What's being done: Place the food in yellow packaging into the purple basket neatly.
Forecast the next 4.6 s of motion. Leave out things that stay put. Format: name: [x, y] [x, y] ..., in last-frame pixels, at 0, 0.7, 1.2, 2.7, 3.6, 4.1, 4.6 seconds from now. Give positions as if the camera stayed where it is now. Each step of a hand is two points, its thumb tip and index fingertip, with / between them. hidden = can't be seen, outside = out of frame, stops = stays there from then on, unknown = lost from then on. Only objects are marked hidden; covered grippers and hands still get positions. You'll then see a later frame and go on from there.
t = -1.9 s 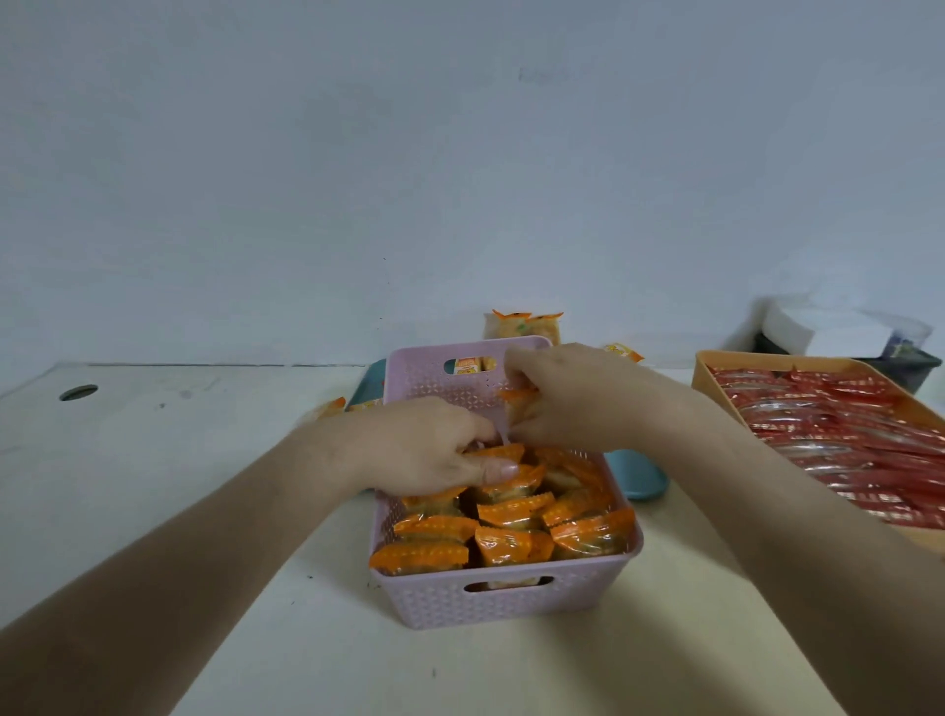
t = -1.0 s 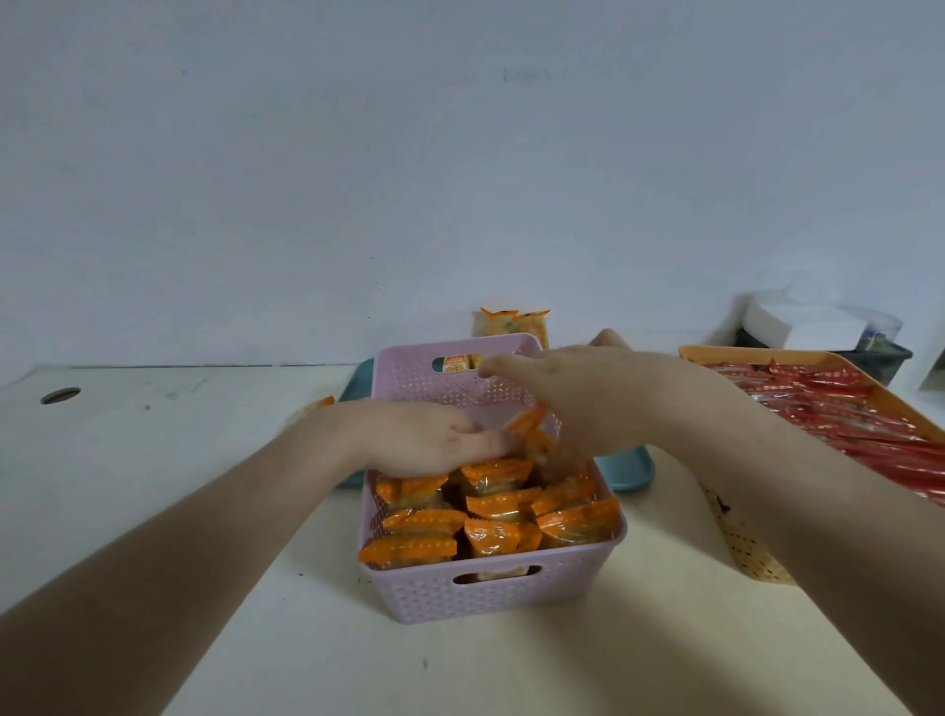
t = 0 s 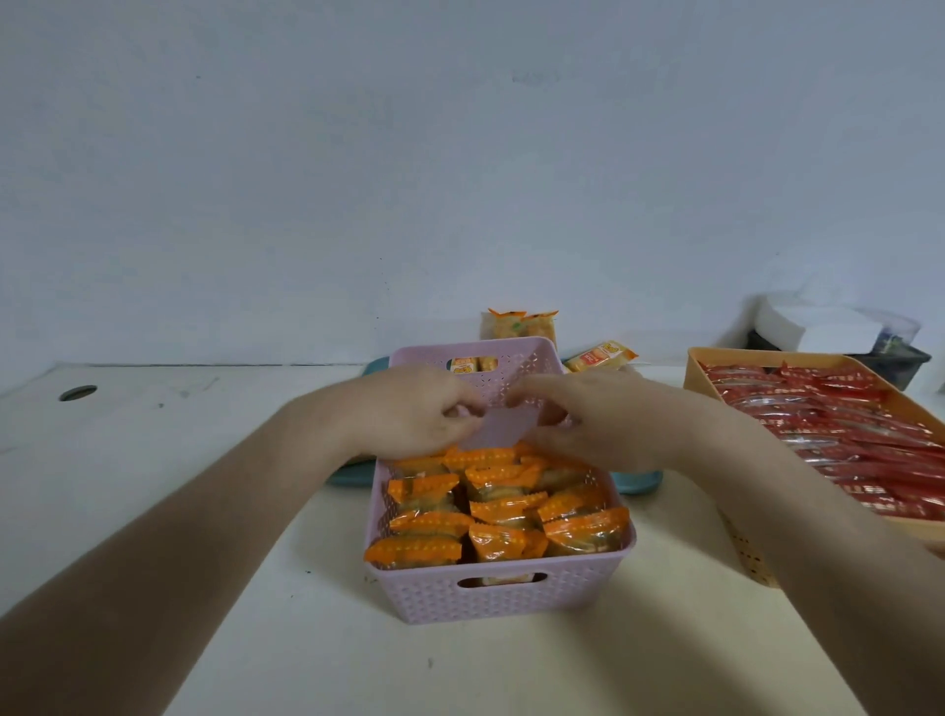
bunch of yellow snack packets: hidden [387, 422] [396, 354] [472, 382] [475, 424] [484, 424] [476, 420]
left hand: [491, 420]/[493, 428] [398, 456]/[379, 392] [407, 350]/[395, 331] [478, 361]/[460, 321] [475, 416]/[446, 435] [474, 429]/[503, 411] [476, 398]/[493, 360]
right hand: [518, 430]/[498, 402] [456, 302]/[450, 290] [526, 359]/[561, 322] [478, 358]/[501, 302] [482, 405]/[496, 422] [521, 397]/[524, 402] [485, 427]/[496, 421]

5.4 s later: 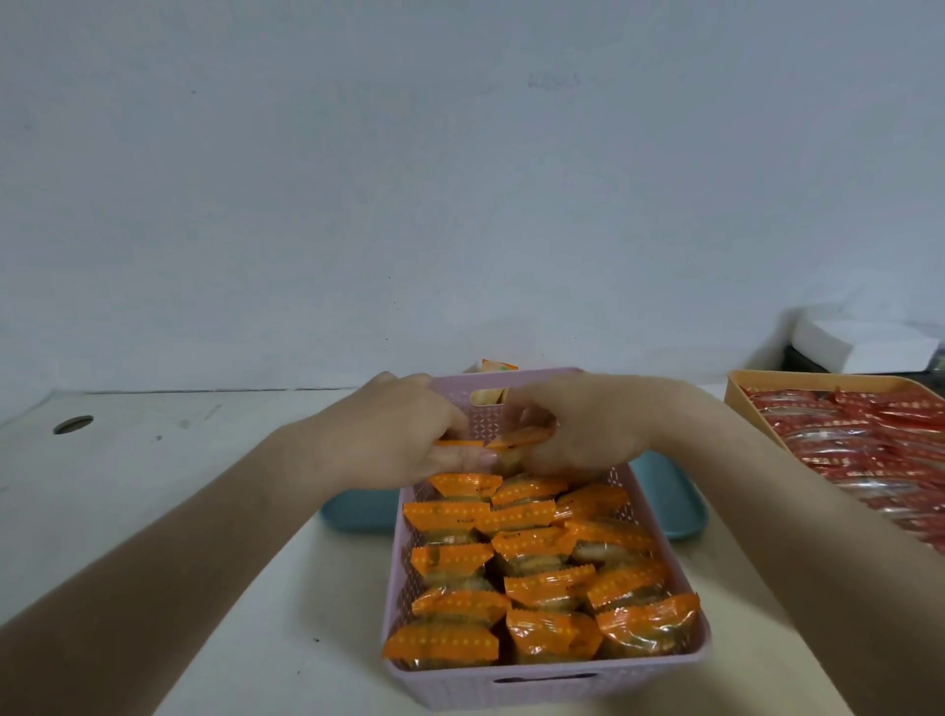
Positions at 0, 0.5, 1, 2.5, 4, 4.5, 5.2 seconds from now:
bunch of yellow snack packets: [495, 462] [490, 481] [501, 495] stops
small bunch of yellow snack packets: [493, 377] [493, 377] [496, 381] [493, 453] [487, 461] stops
yellow snack packet: hidden hidden hidden hidden [415, 330] [500, 452] [487, 452]
yellow snack packet: hidden hidden hidden hidden hidden [513, 354] [525, 426]
left hand: [501, 456]/[453, 454] [504, 513]/[484, 499] [470, 409]/[477, 374] [513, 437]/[463, 462] [415, 322]/[414, 310] [511, 440]/[506, 434] [518, 439]/[484, 462]
right hand: [508, 466]/[496, 431] [482, 487]/[467, 428] [553, 410]/[570, 368] [503, 462]/[486, 423] [532, 410]/[535, 396] [501, 352]/[507, 340] [492, 415]/[524, 428]

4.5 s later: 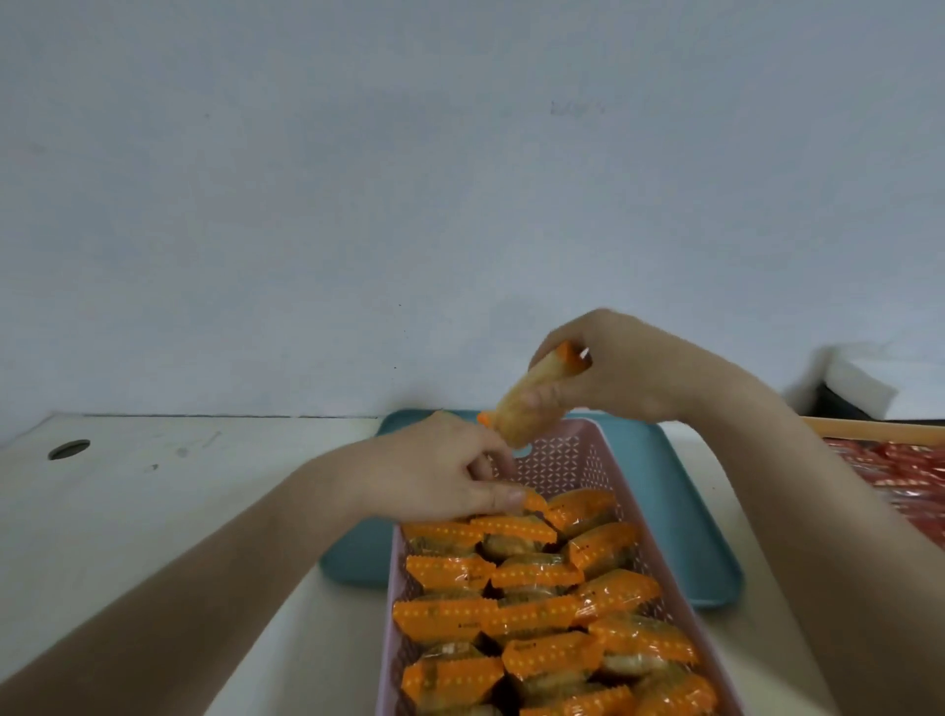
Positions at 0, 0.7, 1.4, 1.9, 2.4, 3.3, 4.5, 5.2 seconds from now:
yellow snack packet: [532, 396] [542, 474] [558, 491] stops
yellow snack packet: hidden hidden [489, 455] [510, 414] [529, 375] [507, 451] hidden hidden
yellow snack packet: [441, 421] [441, 421] [441, 421] [458, 431] [447, 430] [424, 398] [481, 486] [483, 496]
yellow snack packet: hidden hidden hidden hidden hidden [416, 436] [443, 427] [554, 414]
left hand: [528, 493]/[522, 482] [537, 494]/[498, 513] [419, 404]/[441, 391] [460, 463]/[461, 428] [459, 459]/[457, 432] [410, 403]/[411, 345] [527, 503]/[516, 486] [507, 501]/[508, 461]
right hand: [519, 396]/[525, 381] [507, 465]/[542, 478] [549, 396]/[528, 394] unknown

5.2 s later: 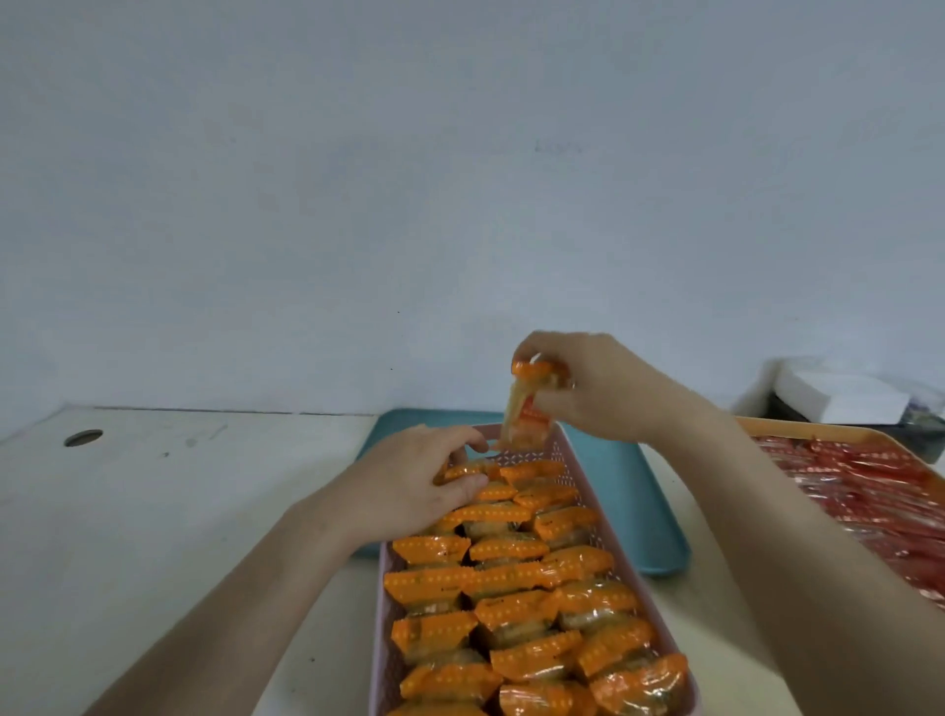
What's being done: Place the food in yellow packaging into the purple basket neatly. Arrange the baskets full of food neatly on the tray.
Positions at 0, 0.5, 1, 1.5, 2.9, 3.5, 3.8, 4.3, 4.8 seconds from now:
purple plastic basket: [514, 588] [514, 588] [514, 588] [495, 561] [411, 454] stops
orange basket of red packets: [856, 509] [856, 509] [856, 509] [856, 509] [856, 509] [788, 534] [779, 527] [618, 444] [554, 449]
yellow snack packet: [530, 403] [522, 459] [540, 469] [540, 469] hidden hidden hidden hidden hidden
left hand: [490, 478]/[492, 447] [493, 464]/[490, 435] [467, 500]/[470, 451] [412, 602]/[451, 556] [328, 429]/[352, 414] [820, 558]/[759, 539] [837, 556]/[821, 583] [614, 445]/[608, 479] [526, 469]/[516, 451]
right hand: [529, 391]/[510, 375] [530, 437]/[506, 424] [543, 478]/[536, 433] [605, 513]/[606, 564] [483, 408]/[484, 455] [827, 458]/[795, 431] outside [804, 434]/[782, 467] [687, 443]/[665, 460]

